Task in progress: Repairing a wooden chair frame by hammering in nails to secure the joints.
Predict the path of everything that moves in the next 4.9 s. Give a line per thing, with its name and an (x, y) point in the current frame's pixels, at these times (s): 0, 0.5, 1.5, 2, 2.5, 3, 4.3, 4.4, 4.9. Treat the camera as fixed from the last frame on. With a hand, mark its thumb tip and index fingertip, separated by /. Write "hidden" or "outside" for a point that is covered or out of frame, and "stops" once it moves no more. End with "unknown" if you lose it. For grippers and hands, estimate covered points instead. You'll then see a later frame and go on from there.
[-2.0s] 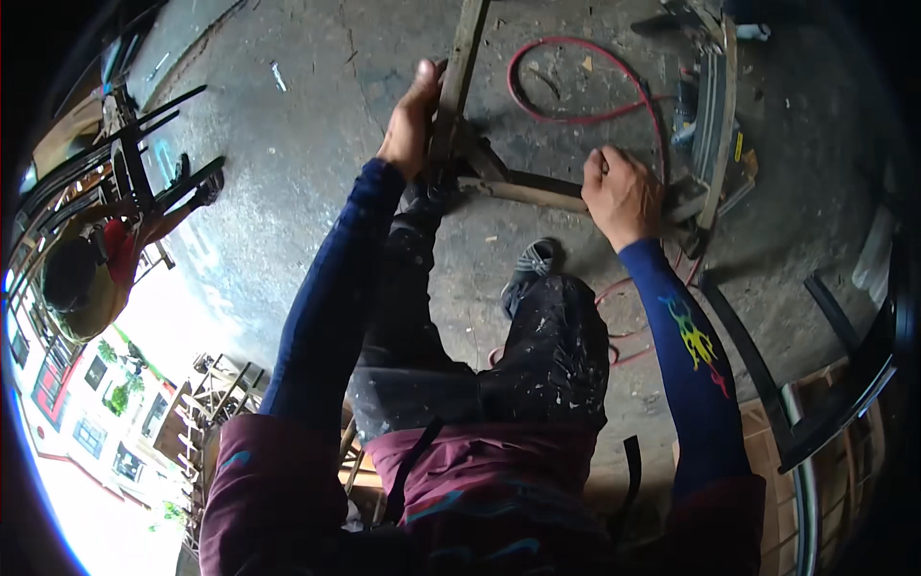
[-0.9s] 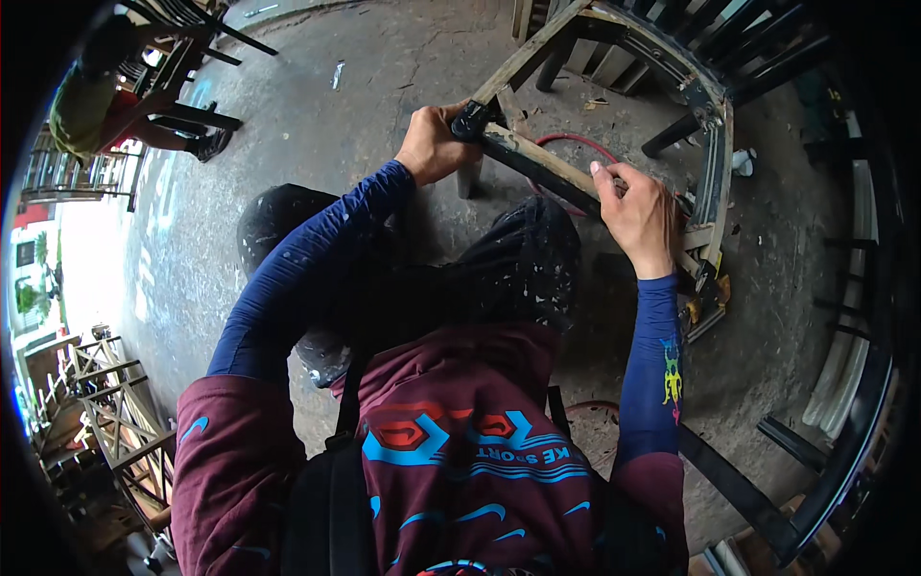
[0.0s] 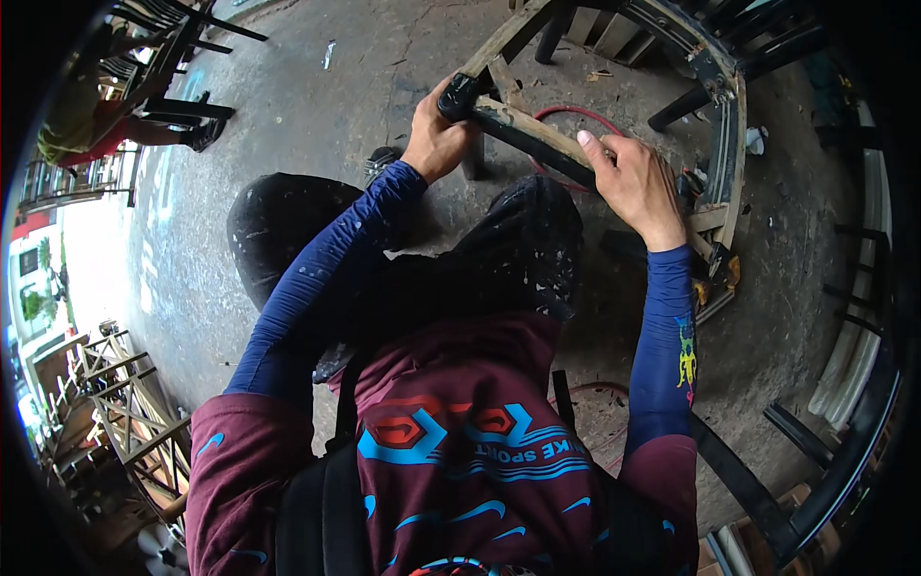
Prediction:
black wooden chair frame: (626, 94) (622, 92) (624, 92) (625, 67) (638, 74) (637, 69) (617, 83) (614, 87) (605, 92)
small thin metal tool: hidden hidden (626, 123) (623, 109) (528, 91) (552, 104) (498, 91) (500, 90) (505, 77)
left hand: (479, 119)/(483, 87) (483, 122)/(481, 71) (483, 116)/(485, 76) (476, 119)/(480, 77) (475, 122)/(479, 85) (478, 117)/(481, 79) (444, 142)/(445, 132) (443, 143)/(446, 133) (430, 143)/(431, 121)
right hand: (585, 136)/(610, 165) (585, 139)/(610, 167) (628, 137)/(625, 128) (624, 85)/(607, 79) (537, 83)/(531, 86) (530, 86)/(536, 93) (520, 119)/(519, 116) (524, 120)/(520, 114) (516, 88)/(518, 86)

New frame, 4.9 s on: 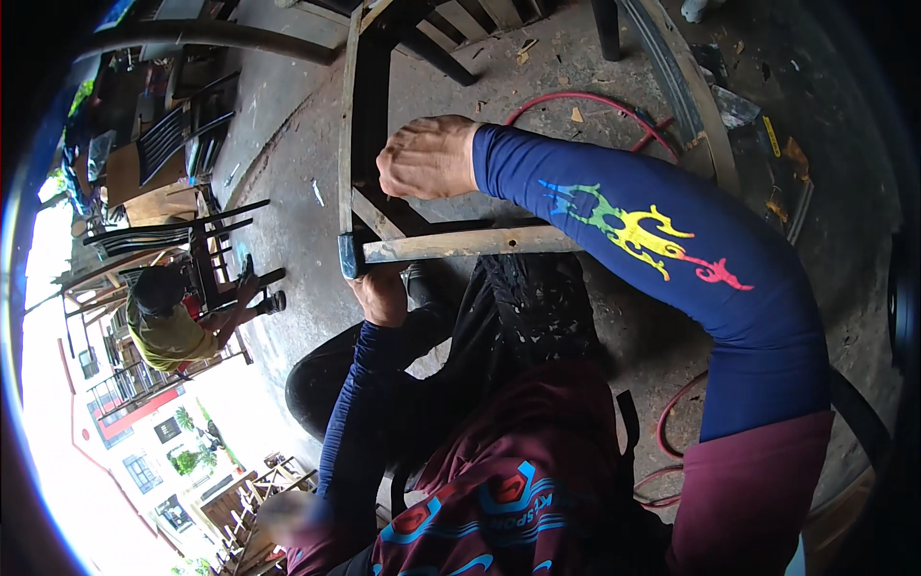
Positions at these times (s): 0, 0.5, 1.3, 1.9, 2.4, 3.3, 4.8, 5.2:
black wooden chair frame: (511, 79) (501, 70) (443, 56) (443, 70) (453, 70) (470, 66) (468, 109) (517, 79)
small thin metal tool: (395, 169) (394, 151) (412, 135) (400, 132) (425, 141) (483, 164) (493, 164) hidden
left hand: (397, 256)/(382, 242) (398, 247)/(395, 236) (412, 227)/(376, 184) (435, 240)/(367, 179) (424, 228)/(373, 167) (427, 236)/(382, 175) (389, 219)/(391, 209) (371, 225)/(375, 210)
right hand: (404, 178)/(408, 171) (403, 166)/(404, 165) (404, 145)/(412, 138) (395, 144)/(404, 140) (499, 156)/(499, 137) (490, 168)/(487, 153) (493, 164)/(494, 147) (636, 279)/(635, 275)

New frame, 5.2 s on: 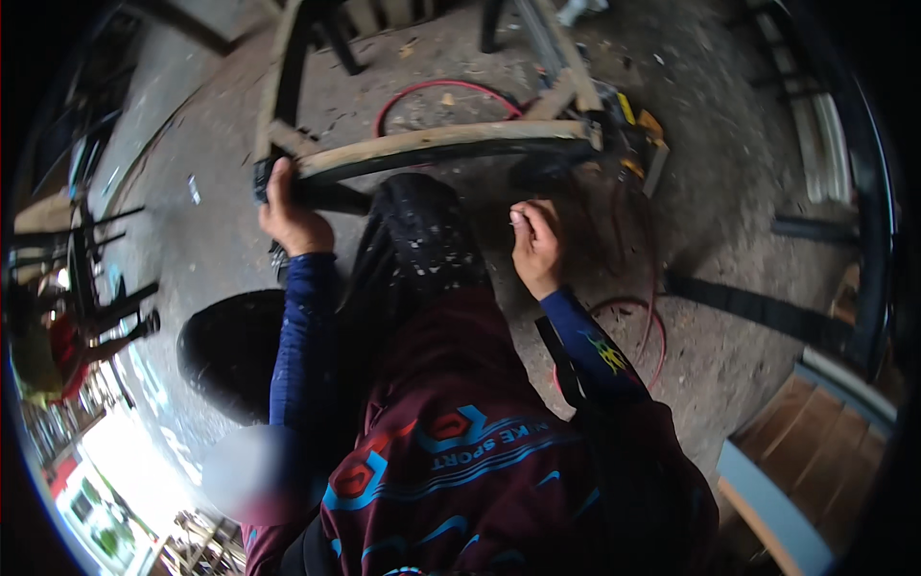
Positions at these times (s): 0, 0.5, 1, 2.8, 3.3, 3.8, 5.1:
black wooden chair frame: (424, 50) (418, 38) (413, 36) (420, 40) (431, 44) (408, 8) (383, 37)
left hand: (277, 172)/(280, 162) (254, 177)/(261, 162) (265, 182)/(271, 167) (304, 158)/(292, 157) (303, 163)/(302, 154) (290, 174)/(299, 174) (342, 172)/(295, 150)
right hand: (517, 217)/(516, 214) (533, 256)/(538, 253) (577, 181)/(580, 178) unknown

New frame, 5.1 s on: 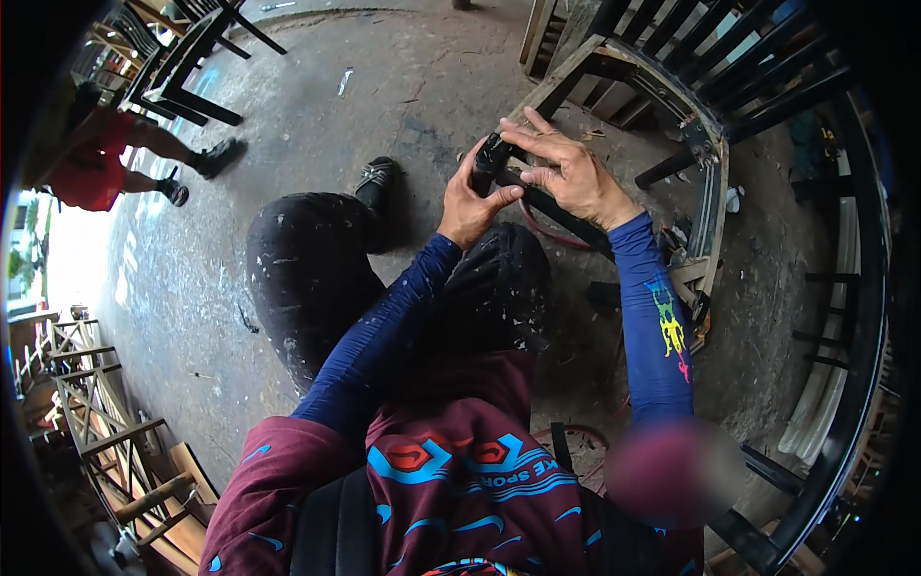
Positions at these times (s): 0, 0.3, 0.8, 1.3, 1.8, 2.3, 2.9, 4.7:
black wooden chair frame: (633, 137) (631, 138) (632, 140) (638, 118) (686, 103) (685, 95) (676, 94) (607, 113)
left hand: (524, 192)/(493, 140) (506, 192)/(494, 141) (536, 171)/(491, 139) (523, 155)/(492, 138) (519, 168)/(491, 144) (515, 165)/(488, 149) (520, 160)/(493, 146) (521, 169)/(482, 130)
right hand: (531, 173)/(505, 132) (526, 168)/(502, 128) (533, 149)/(519, 97) (543, 142)/(525, 89) (539, 155)/(522, 111) (535, 154)/(519, 111) (539, 26)/(539, 8) outside

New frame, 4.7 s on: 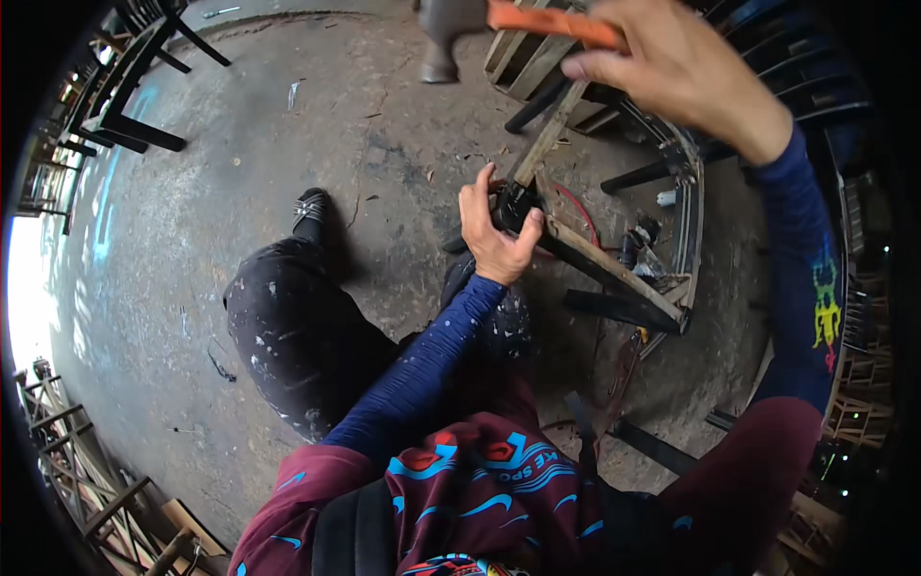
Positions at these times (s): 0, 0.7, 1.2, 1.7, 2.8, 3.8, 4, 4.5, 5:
black wooden chair frame: (633, 166) (663, 188) (629, 181) (601, 175) (645, 187) (650, 191) (647, 189) (649, 197) (660, 192)
orange-handled claw hammer: (532, 20) (628, 169) (526, 102) (512, 142) (700, 242) (721, 265) (703, 274) (631, 255) (623, 276)
left hand: (539, 215)/(499, 170) (542, 211)/(506, 169) (557, 214)/(482, 168) (568, 219)/(486, 167) (520, 238)/(514, 180) (524, 229)/(524, 180) (525, 231)/(522, 177) (528, 232)/(529, 181) (530, 226)/(536, 180)
right hand: (594, 26)/(593, 9) (650, 203)/(658, 158) (577, 86)/(537, 73) (548, 93)/(507, 104) (678, 240)/(671, 241) (698, 265)/(704, 248) (677, 287)/(711, 243) (635, 294)/(635, 245) (641, 293)/(644, 247)

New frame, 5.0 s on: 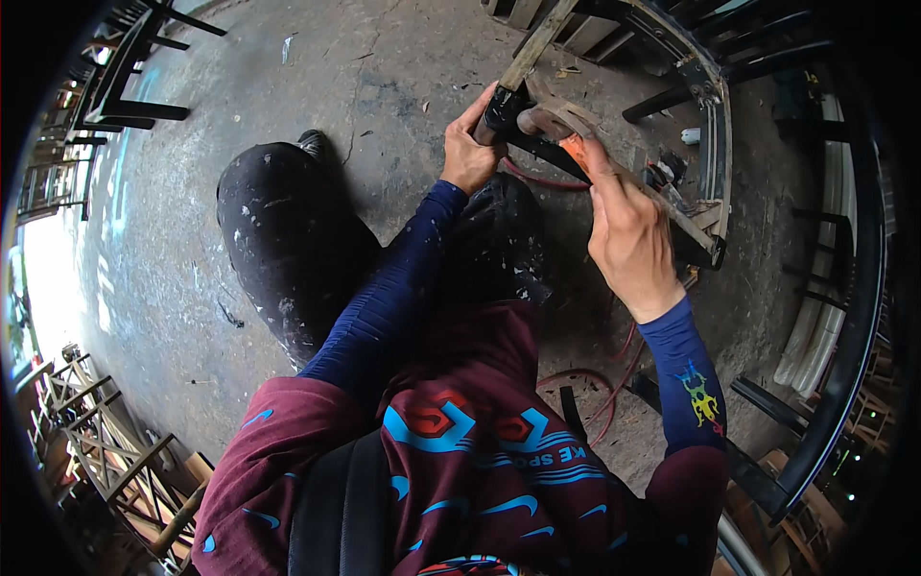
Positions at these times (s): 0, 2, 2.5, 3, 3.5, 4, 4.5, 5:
black wooden chair frame: (640, 86) (647, 101) (630, 108) (636, 105) (647, 98) (639, 106) (626, 111) (617, 102)
orange-handled claw hammer: (578, 150) (560, 305) stops
left hand: (501, 134)/(500, 86) (484, 28)/(512, 31) (484, 19)/(521, 35) (468, 47)/(501, 61) (477, 55)/(491, 72) (526, 45)/(500, 33) (541, 48)/(521, 35) (530, 31)/(510, 34)
right hand: (616, 179)/(605, 119) (744, 194)/(716, 166) (753, 199)/(718, 168) (715, 181)/(722, 174) (715, 183)/(717, 178) (630, 257)/(569, 218) (638, 347)/(541, 258) (475, 193)/(498, 139)

